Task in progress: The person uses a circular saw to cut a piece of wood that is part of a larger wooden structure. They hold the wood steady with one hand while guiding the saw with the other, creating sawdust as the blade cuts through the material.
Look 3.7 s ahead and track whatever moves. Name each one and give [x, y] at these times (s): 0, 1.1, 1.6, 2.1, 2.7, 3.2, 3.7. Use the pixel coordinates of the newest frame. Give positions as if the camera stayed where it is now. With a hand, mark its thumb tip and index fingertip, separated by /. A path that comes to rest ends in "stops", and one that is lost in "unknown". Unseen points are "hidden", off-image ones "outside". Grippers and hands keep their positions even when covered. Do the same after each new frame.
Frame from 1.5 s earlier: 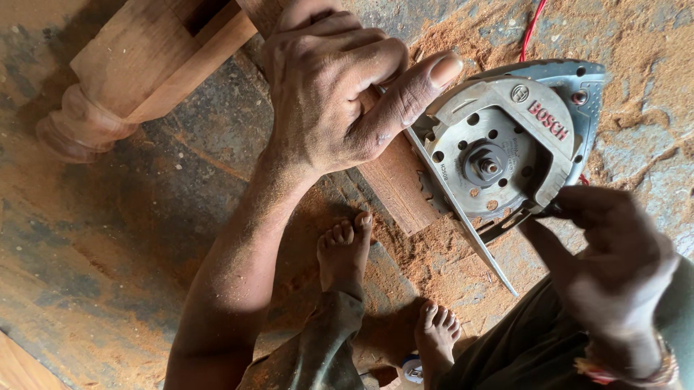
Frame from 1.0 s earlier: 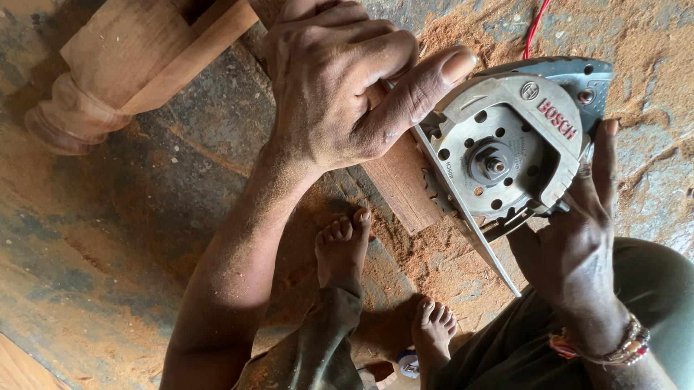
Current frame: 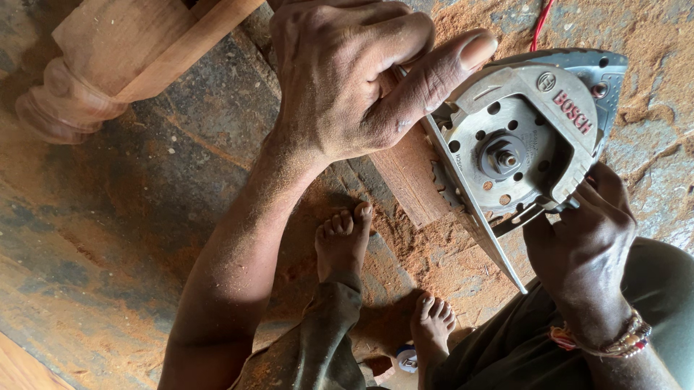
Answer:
Bosch circular saw: [520, 145] [520, 144] [522, 146] [522, 146] [527, 146] [529, 147] [535, 124]
left hand: [463, 68]/[397, 86] [459, 75]/[398, 82] [465, 74]/[402, 85] [460, 75]/[398, 86] [467, 74]/[404, 88] [454, 93]/[419, 94] [475, 178]/[429, 154]
right hand: [532, 195]/[537, 172] [583, 201]/[565, 198] [553, 227]/[581, 200] [584, 208]/[554, 225] [605, 144]/[603, 107] [599, 142]/[601, 102] [605, 139]/[603, 103]

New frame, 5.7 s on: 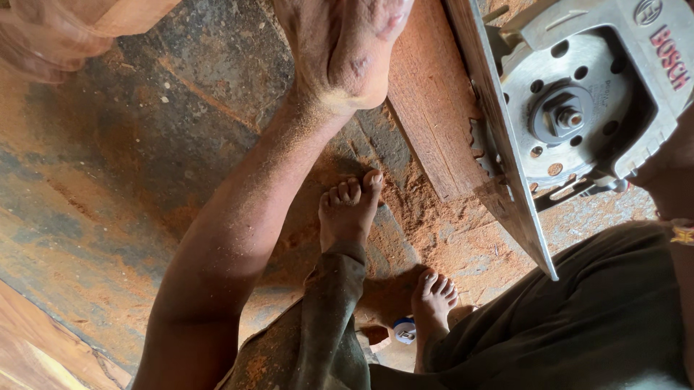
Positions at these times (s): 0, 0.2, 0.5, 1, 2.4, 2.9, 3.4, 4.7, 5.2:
right hand: [604, 160]/[598, 141] [597, 170]/[595, 153] [576, 193]/[575, 176] [580, 191]/[581, 173] [576, 197]/[626, 181] [564, 178]/[583, 187] [569, 176]/[584, 182] [620, 148]/[608, 146] [619, 179]/[580, 189]

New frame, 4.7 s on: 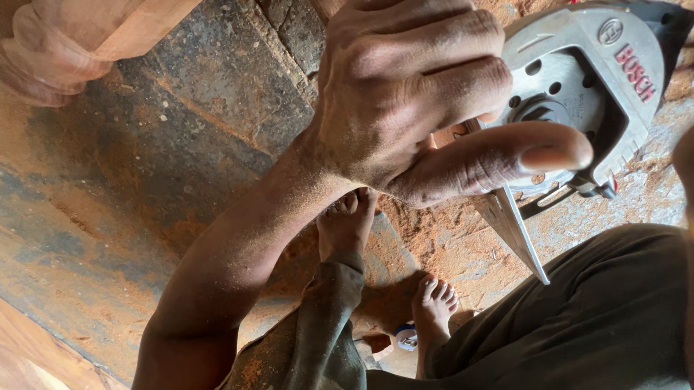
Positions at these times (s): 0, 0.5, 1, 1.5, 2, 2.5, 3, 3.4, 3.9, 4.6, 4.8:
Bosch circular saw: [561, 106] [561, 110] [566, 113] [564, 111] [574, 118] [568, 107] [572, 110] [562, 112] [559, 109] [559, 109] [565, 108]
left hand: [510, 173]/[467, 115] [518, 180]/[473, 118] [518, 185]/[480, 119] [513, 179]/[467, 118] [502, 157]/[474, 90] [504, 175]/[466, 58] [471, 97]/outside [417, 53]/outside [428, 63]/outside [375, 23]/outside [376, 23]/outside
right hand: [613, 149]/[601, 148] [613, 181]/[575, 191] [590, 203]/[598, 193] [620, 171]/[568, 191] [639, 79]/[586, 101] [628, 67]/[584, 87] [624, 87]/[587, 100] [623, 80]/[589, 90] [612, 65]/[584, 71] [602, 84]/[584, 82] [595, 92]/[580, 87]

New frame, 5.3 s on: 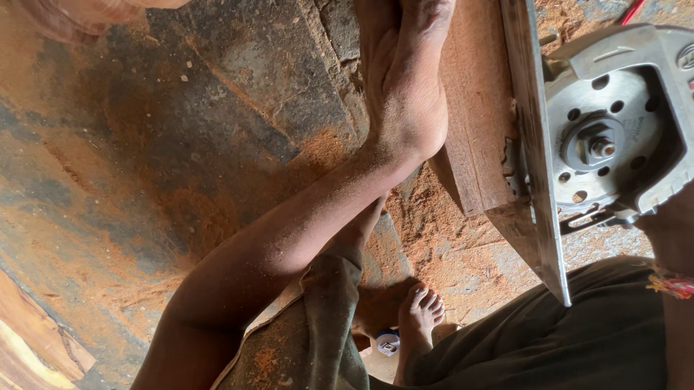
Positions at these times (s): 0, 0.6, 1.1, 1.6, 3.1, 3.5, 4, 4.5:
Bosch circular saw: [605, 135] [604, 139] [622, 144] [617, 148] [632, 148] [632, 142] [547, 116] [553, 60]
left hand: [448, 28]/[444, 8] [593, 261]/[559, 186] [615, 258]/[568, 180] [613, 258]/[570, 184] [610, 251]/[577, 180] [607, 246]/[579, 180] [621, 246]/[649, 126] [635, 262]/[674, 102]
right hand: [630, 108]/[619, 99] [657, 102]/[648, 105] [659, 207]/[598, 208] [630, 208]/[598, 232] [610, 217]/[636, 208] outside [612, 113]/[612, 92] [602, 112]/[571, 114]

